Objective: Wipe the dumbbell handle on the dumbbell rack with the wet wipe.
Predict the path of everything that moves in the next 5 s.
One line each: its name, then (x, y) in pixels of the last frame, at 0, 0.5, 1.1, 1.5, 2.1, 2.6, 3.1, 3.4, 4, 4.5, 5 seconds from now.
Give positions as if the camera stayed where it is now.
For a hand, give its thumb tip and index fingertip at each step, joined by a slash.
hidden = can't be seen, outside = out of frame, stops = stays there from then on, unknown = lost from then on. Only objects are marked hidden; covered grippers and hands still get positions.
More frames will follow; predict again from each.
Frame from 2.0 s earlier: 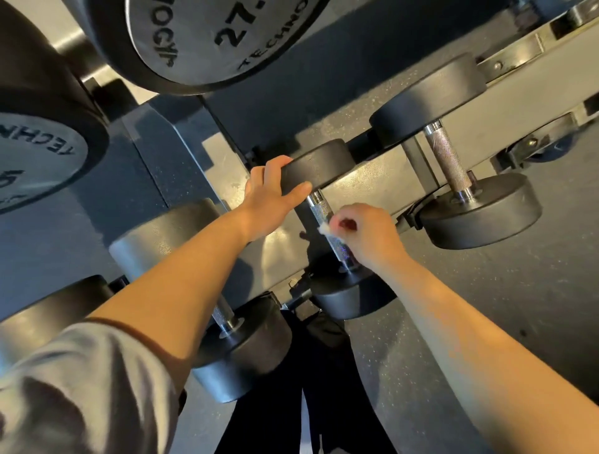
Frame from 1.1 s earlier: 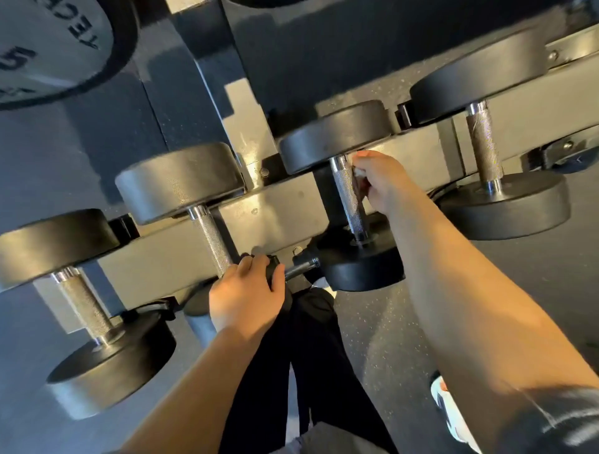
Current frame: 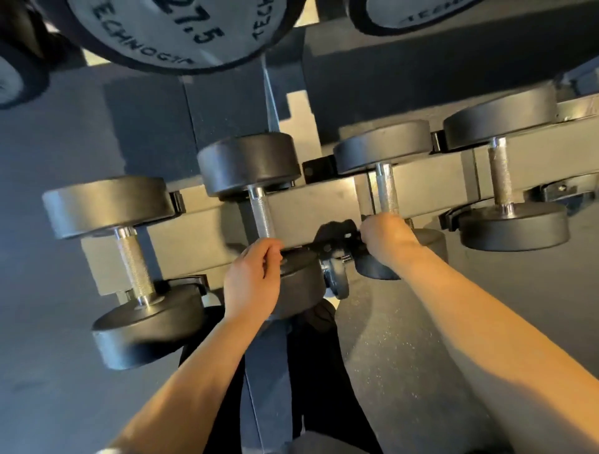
white wet wipe: hidden hidden (269, 243) hidden hidden hidden hidden hidden hidden (264, 211) (262, 189)
left hand: (272, 247)/(282, 246) (116, 294)/(124, 295) (181, 201)/(186, 157) (232, 174)/(231, 118) (230, 178)/(234, 129) (254, 188)/(270, 120) (253, 185)/(270, 123) (253, 187)/(271, 124) (254, 183)/(272, 124) (277, 146)/(268, 138) (281, 134)/(266, 144)
right hand: (371, 232)/(367, 232) (259, 264)/(271, 258) (268, 249)/(276, 242) (289, 245)/(291, 250) (266, 256)/(269, 249) (265, 247)/(273, 244) (281, 247)/(285, 242) (276, 249)/(286, 243) (283, 247)/(287, 244) (266, 216)/(276, 213) (251, 199)/(241, 190)

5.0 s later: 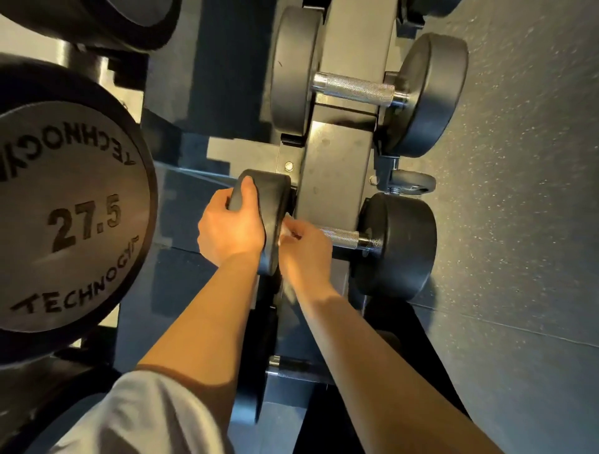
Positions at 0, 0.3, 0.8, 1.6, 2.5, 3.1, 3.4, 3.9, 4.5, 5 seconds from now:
white wet wipe: (286, 219) hidden hidden (321, 239) (321, 231) (356, 234) (290, 221) (336, 246) hidden hidden
left hand: (240, 175)/(244, 195) (238, 175)/(246, 198) (236, 178)/(243, 195) (236, 178)/(244, 197) (232, 178)/(238, 191) (230, 180)/(238, 196) (229, 196)/(222, 190) (250, 317)/(233, 321) (242, 320)/(228, 326) (237, 323)/(228, 323)
right hand: (291, 234)/(278, 240) (291, 205)/(290, 212) (296, 204)/(294, 211) (322, 242)/(322, 234) (325, 223)/(325, 226) (367, 221)/(362, 234) (294, 209)/(297, 219) (351, 235)/(351, 242) (341, 258)/(342, 255) (345, 250)/(346, 252)

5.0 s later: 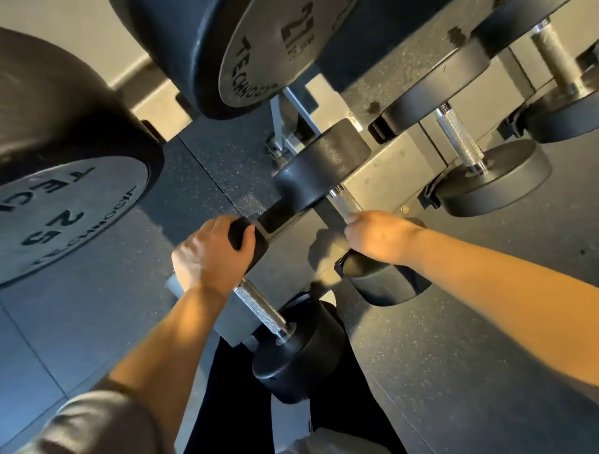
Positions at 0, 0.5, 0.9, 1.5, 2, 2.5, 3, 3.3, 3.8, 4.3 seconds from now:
white wet wipe: hidden (309, 275) (296, 312) hidden hidden (283, 336) (248, 275) (241, 281) (230, 290) (229, 286)
left hand: (249, 224)/(234, 220) (248, 228)/(234, 217) (246, 278)/(244, 233) (245, 277)/(245, 239) (236, 265)/(244, 237) (235, 268)/(249, 237) (230, 236)/(222, 255) (225, 235)/(214, 258) (224, 232)/(219, 255) (223, 230)/(214, 257)
right hand: (365, 238)/(360, 241) (323, 271)/(309, 269) (272, 330)/(281, 315) (284, 305)/(287, 300) (275, 323)/(279, 321) (262, 339)/(270, 324) (241, 287)/(228, 286) (255, 284)/(244, 292) (227, 292)/(212, 292) (227, 286)/(221, 297)

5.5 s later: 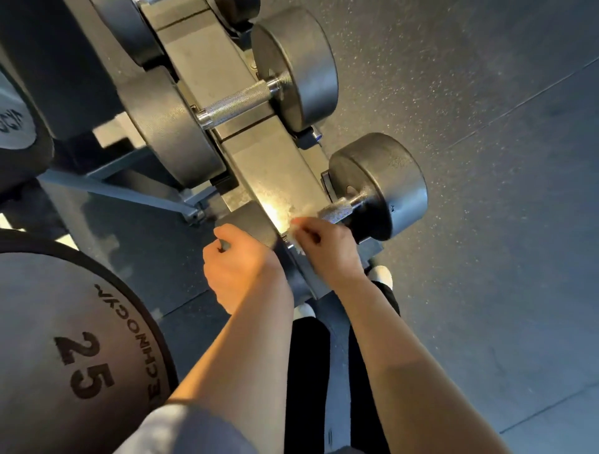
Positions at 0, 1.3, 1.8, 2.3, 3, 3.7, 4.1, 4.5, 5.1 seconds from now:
white wet wipe: (295, 240) (306, 245) (343, 225) (344, 222) (345, 219) (302, 248) (317, 229) (328, 191) hidden
right hand: (297, 226)/(291, 224) (304, 254)/(296, 248) (351, 224)/(347, 208) (347, 212)/(342, 207) (347, 213)/(350, 214) (302, 253)/(300, 245) (327, 229)/(321, 236) (337, 215)/(332, 204) (333, 203)/(327, 189)

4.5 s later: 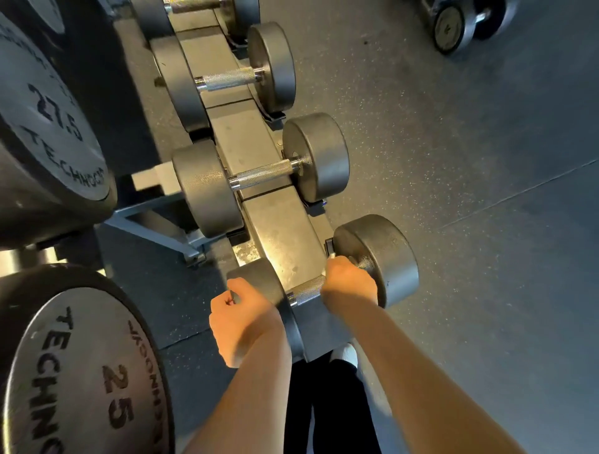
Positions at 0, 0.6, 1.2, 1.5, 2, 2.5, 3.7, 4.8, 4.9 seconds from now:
white wet wipe: (330, 258) hidden hidden hidden hidden hidden (349, 259) (334, 332) (328, 351)
left hand: (225, 286)/(235, 297) (225, 286)/(239, 297) (223, 285)/(237, 295) (222, 285)/(240, 296) (221, 284)/(238, 297) (221, 283)/(236, 294) (221, 282)/(239, 296) (267, 308)/(238, 297) (296, 353)/(268, 319)
right hand: (337, 281)/(333, 270) (334, 270)/(330, 255) (292, 284)/(285, 285) (339, 270)/(330, 259) (348, 276)/(344, 268) (323, 252)/(321, 250) (344, 289)/(343, 290) (355, 331)/(326, 312) (333, 347)/(311, 330)

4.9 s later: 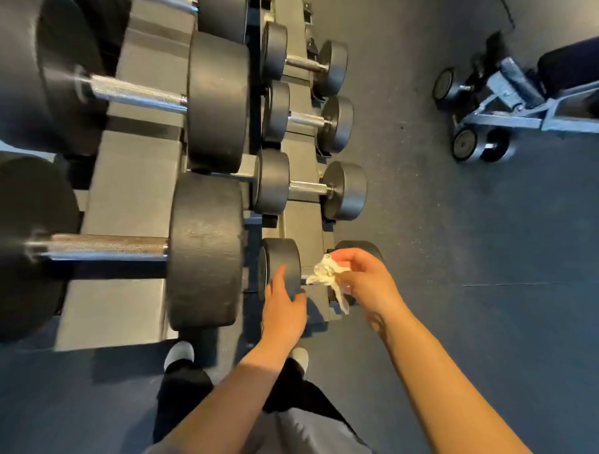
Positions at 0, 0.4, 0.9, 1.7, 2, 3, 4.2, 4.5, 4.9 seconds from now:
white wet wipe: (328, 275) (199, 250) (70, 247) (69, 245) (68, 245) (59, 237) (54, 246) (53, 248) (28, 224)
left hand: (299, 288)/(287, 266) (80, 340)/(113, 344) outside outside outside (43, 183)/(81, 189) outside outside outside
right hand: (331, 276)/(325, 261) (198, 233)/(201, 230) (77, 257)/(69, 221) (23, 216)/outside (33, 265)/(42, 248) (28, 246)/(20, 238) (32, 217)/(45, 237) (44, 278)/(40, 276) (38, 222)/(31, 235)

